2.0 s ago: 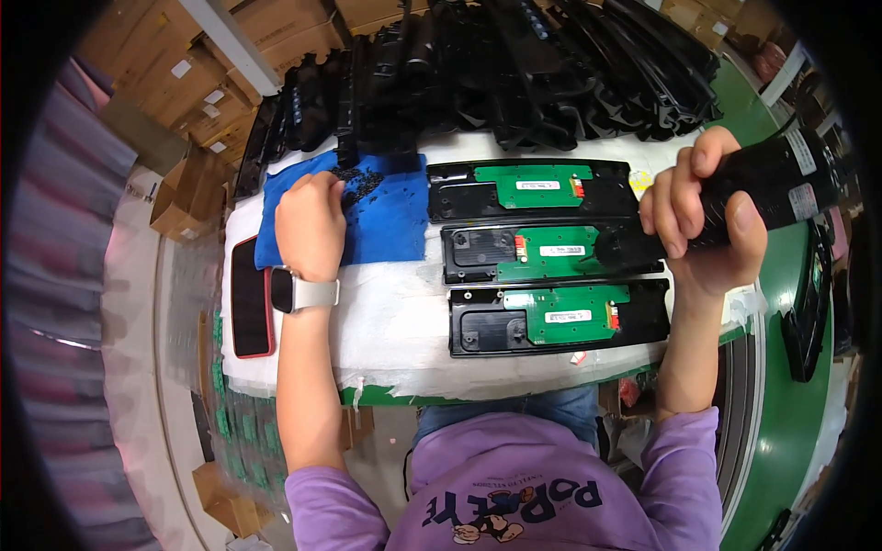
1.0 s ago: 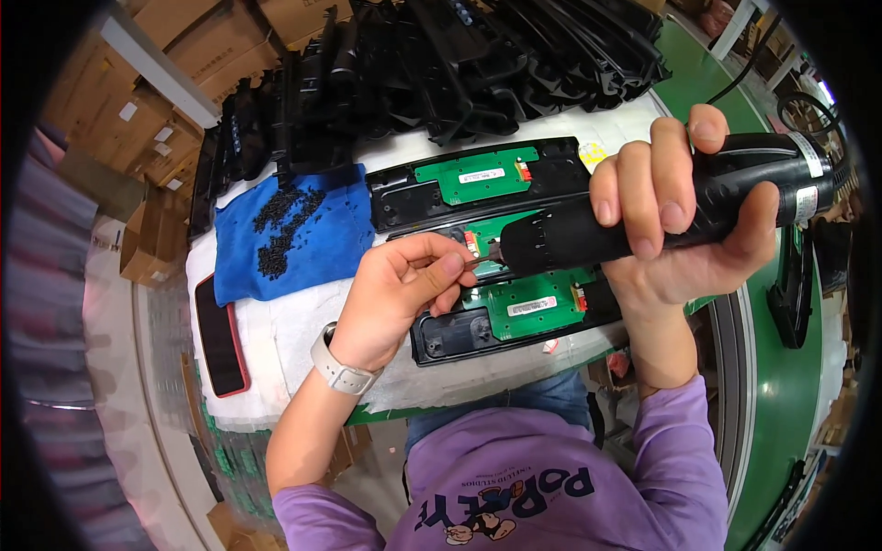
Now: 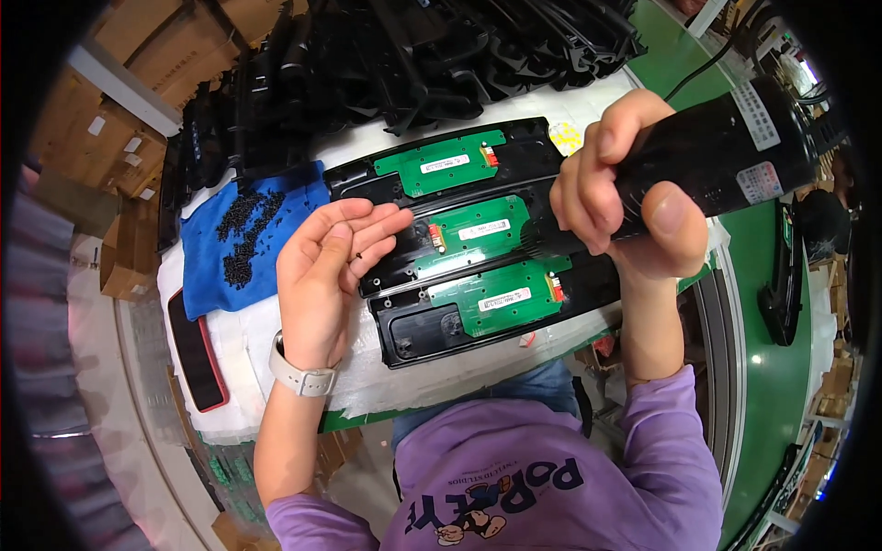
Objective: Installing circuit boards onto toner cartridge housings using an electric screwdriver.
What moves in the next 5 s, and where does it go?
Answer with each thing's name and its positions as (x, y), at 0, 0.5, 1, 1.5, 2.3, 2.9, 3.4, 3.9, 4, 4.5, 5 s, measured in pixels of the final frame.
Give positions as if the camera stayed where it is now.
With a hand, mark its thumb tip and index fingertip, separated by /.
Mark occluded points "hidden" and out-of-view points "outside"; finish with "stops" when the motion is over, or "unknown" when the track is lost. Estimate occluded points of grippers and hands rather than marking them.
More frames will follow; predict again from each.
black electric screwdriver: (682, 168) (670, 202) (691, 188) (634, 199) (589, 152) (477, 143) (481, 151) (589, 158) (590, 159) (582, 167) (515, 153)
left hand: (344, 215)/(370, 205) (370, 221)/(391, 226) (360, 215)/(379, 222) (417, 260)/(427, 258) (391, 241)/(405, 235) (312, 200)/(345, 202) (375, 220)/(381, 226) (401, 246)/(401, 254) (405, 250)/(401, 256) (407, 255)/(416, 263) (339, 216)/(360, 204)
right hand: (663, 195)/(613, 136) (555, 252)/(568, 195) (711, 222)/(640, 146) (805, 206)/(698, 82) (712, 51)/(584, 4) (360, 233)/(383, 188) (376, 247)/(377, 188) (726, 102)/(620, 46) (732, 111)/(625, 46) (723, 101)/(605, 39) (421, 226)/(407, 183)

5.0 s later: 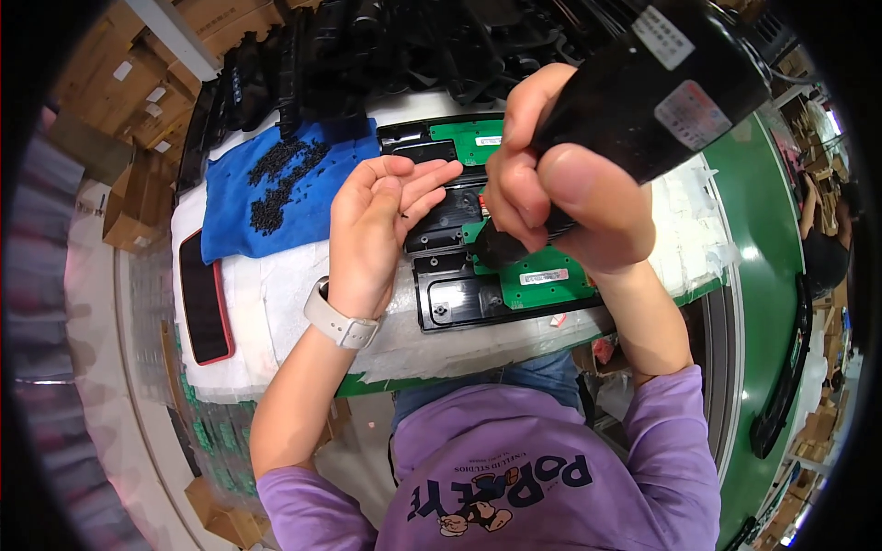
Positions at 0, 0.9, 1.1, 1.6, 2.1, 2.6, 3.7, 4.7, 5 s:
black electric screwdriver: (623, 121) (675, 168) (674, 168) (687, 165) (679, 134) (676, 136) (693, 174) (707, 152) (746, 145)
left hand: (394, 169)/(416, 162) (455, 208)/(449, 222) (466, 213)/(460, 229) (468, 202)/(463, 216) (417, 182)/(419, 167) (426, 183)/(442, 182) (453, 194)/(466, 195) (509, 254)/(499, 202) (468, 237)/(462, 218)
right hand: (546, 160)/(510, 132) (805, 180)/(732, 85) (808, 191)/(743, 94) (812, 180)/(740, 83) (645, 182)/(583, 141) (595, 186)/(578, 144) (642, 216)/(600, 155) (765, 118)/(705, 78) (745, 149)/(697, 115)

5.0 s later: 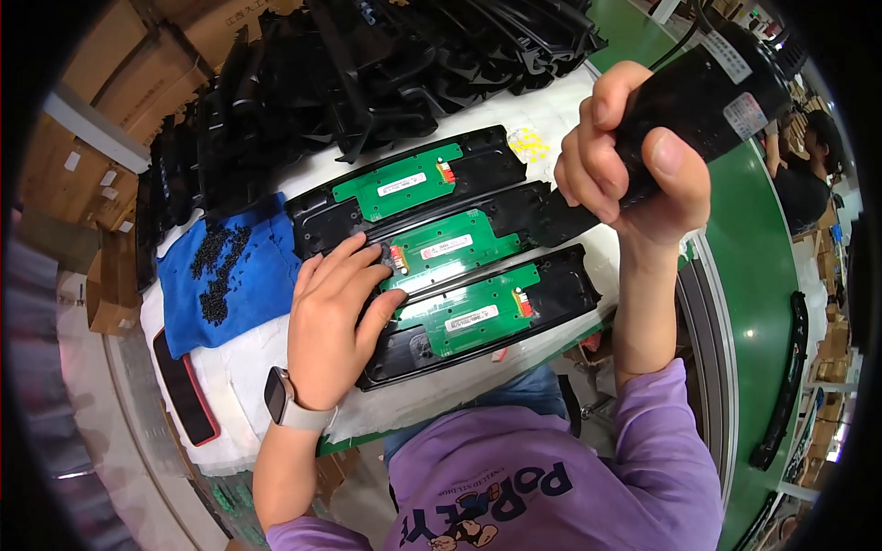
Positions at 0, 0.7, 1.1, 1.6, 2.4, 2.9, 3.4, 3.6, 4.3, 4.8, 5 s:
black electric screwdriver: (668, 131) (661, 129) (652, 126) (713, 164) (700, 173) (683, 167) (678, 178) (668, 173) (650, 158) (637, 148) (630, 127)
black housing with green circuit board: (436, 251) (436, 251) (436, 251) (436, 249) (429, 197) (414, 185) stops
black housing with green circuit board: (471, 318) (471, 318) (471, 318) (471, 318) (471, 318) (471, 318) (483, 316) (454, 278) (446, 284) stops
left hand: (390, 294)/(381, 275) (391, 293)/(385, 273) (392, 292)/(384, 271) (411, 301)/(387, 249) (383, 220)/(367, 213) (324, 152)/(312, 171) (456, 371)/(456, 312) (441, 336)/(432, 278) (234, 269)/(225, 259) (222, 244)/(235, 239) (285, 229)/(308, 224)
right hand: (666, 139)/(597, 107) (609, 131)/(577, 113) (569, 172)/(561, 151) (785, 153)/(754, 122) (774, 163)/(739, 135) (760, 152)/(715, 121) (765, 164)/(720, 127) (754, 152)/(709, 118) (727, 131)/(670, 106) (720, 113)/(640, 85) (756, 69)/(585, 13)

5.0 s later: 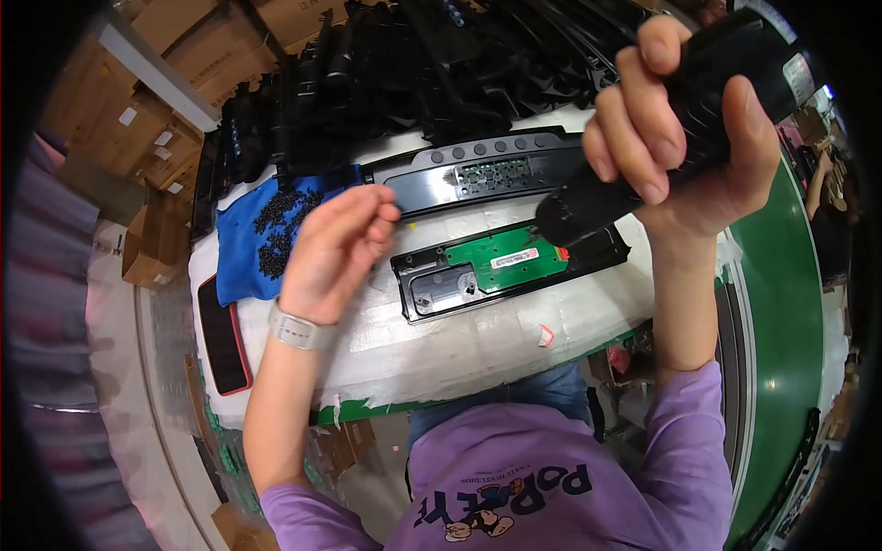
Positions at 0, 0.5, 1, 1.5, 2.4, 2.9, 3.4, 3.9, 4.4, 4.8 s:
black electric screwdriver: (675, 131) (640, 163) (639, 171) (633, 117) (571, 104) (658, 150) (645, 170) (633, 174) (617, 160) (598, 149)
left hand: (367, 194)/(388, 194) (456, 250)/(465, 250) (467, 264)/(472, 255) (458, 257)/(461, 258) (465, 258)/(464, 259) (454, 248)/(458, 251) (470, 271)/(469, 264) (468, 266)/(468, 269) (444, 246)/(459, 245) (405, 219)/(425, 219)
right hand: (761, 92)/(649, 49) (781, 169)/(682, 82) (753, 151)/(649, 83) (624, 78)/(577, 76) (516, 103)/(532, 128) (743, 115)/(673, 72) (751, 152)/(655, 101) (717, 120)/(636, 87) (662, 88)/(586, 84) (519, 177)/(504, 155)

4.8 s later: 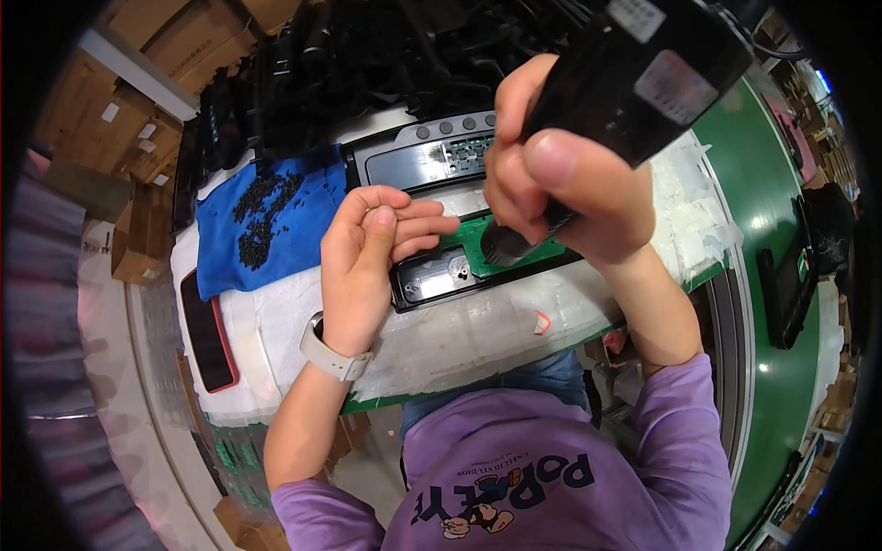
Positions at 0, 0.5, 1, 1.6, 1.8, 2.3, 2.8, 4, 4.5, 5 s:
black electric screwdriver: (606, 117) (582, 129) (688, 108) (660, 112) (612, 112) (597, 144) (647, 138) (646, 158) (653, 114) (622, 118)
left hand: (386, 199)/(408, 198) (427, 222)/(440, 217) (422, 240)/(421, 231) (437, 269)/(422, 250) (433, 280)/(420, 270) (468, 287)/(471, 280) (409, 221)/(427, 215) (434, 239)/(451, 237) (383, 207)/(400, 196) (393, 208)/(420, 219)
right hand: (514, 147)/(495, 124) (449, 249)/(460, 194) (665, 60)/(632, 60) (647, 81)/(599, 91) (583, 74)/(551, 100) (614, 40)/(558, 50) (718, 69)/(659, 46) (731, 125)/(653, 67) (608, 87)/(556, 80) (535, 170)/(532, 145)

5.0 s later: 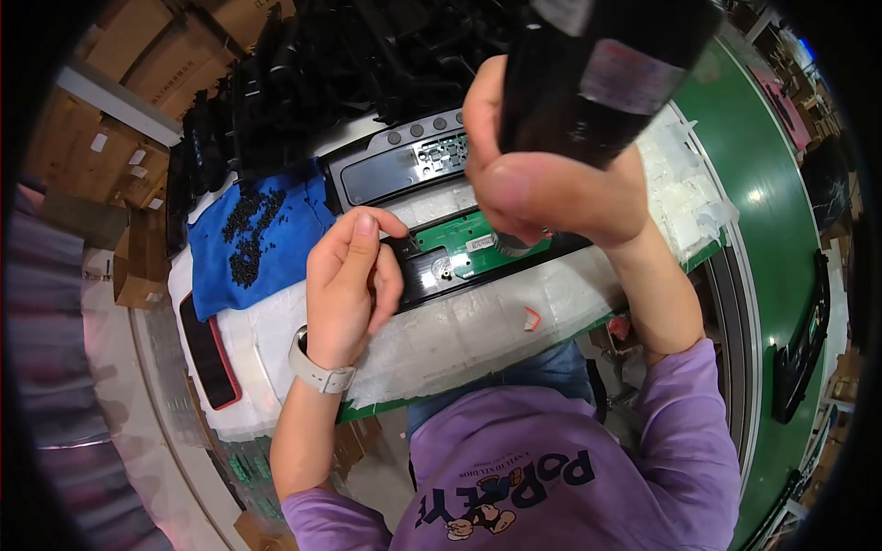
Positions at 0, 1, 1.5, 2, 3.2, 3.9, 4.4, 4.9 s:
black electric screwdriver: (579, 103) (632, 136) (613, 142) (616, 73) (664, 100) (647, 121) (622, 124) (662, 105)
left hand: (368, 220)/(397, 227) (440, 265)/(431, 259) (450, 273)/(443, 268) (249, 253)/(234, 243) (419, 212)/(429, 213) (453, 243)/(452, 232) (464, 255)/(451, 235) (422, 230)/(425, 223)
right hand: (484, 173)/(489, 144) (746, 94)/(651, 35) (722, 96)/(630, 53) (562, 55)/(543, 74) (682, 76)/(613, 47) (716, 78)/(646, 33) (676, 50)/(641, 48) (621, 105)/(579, 90)

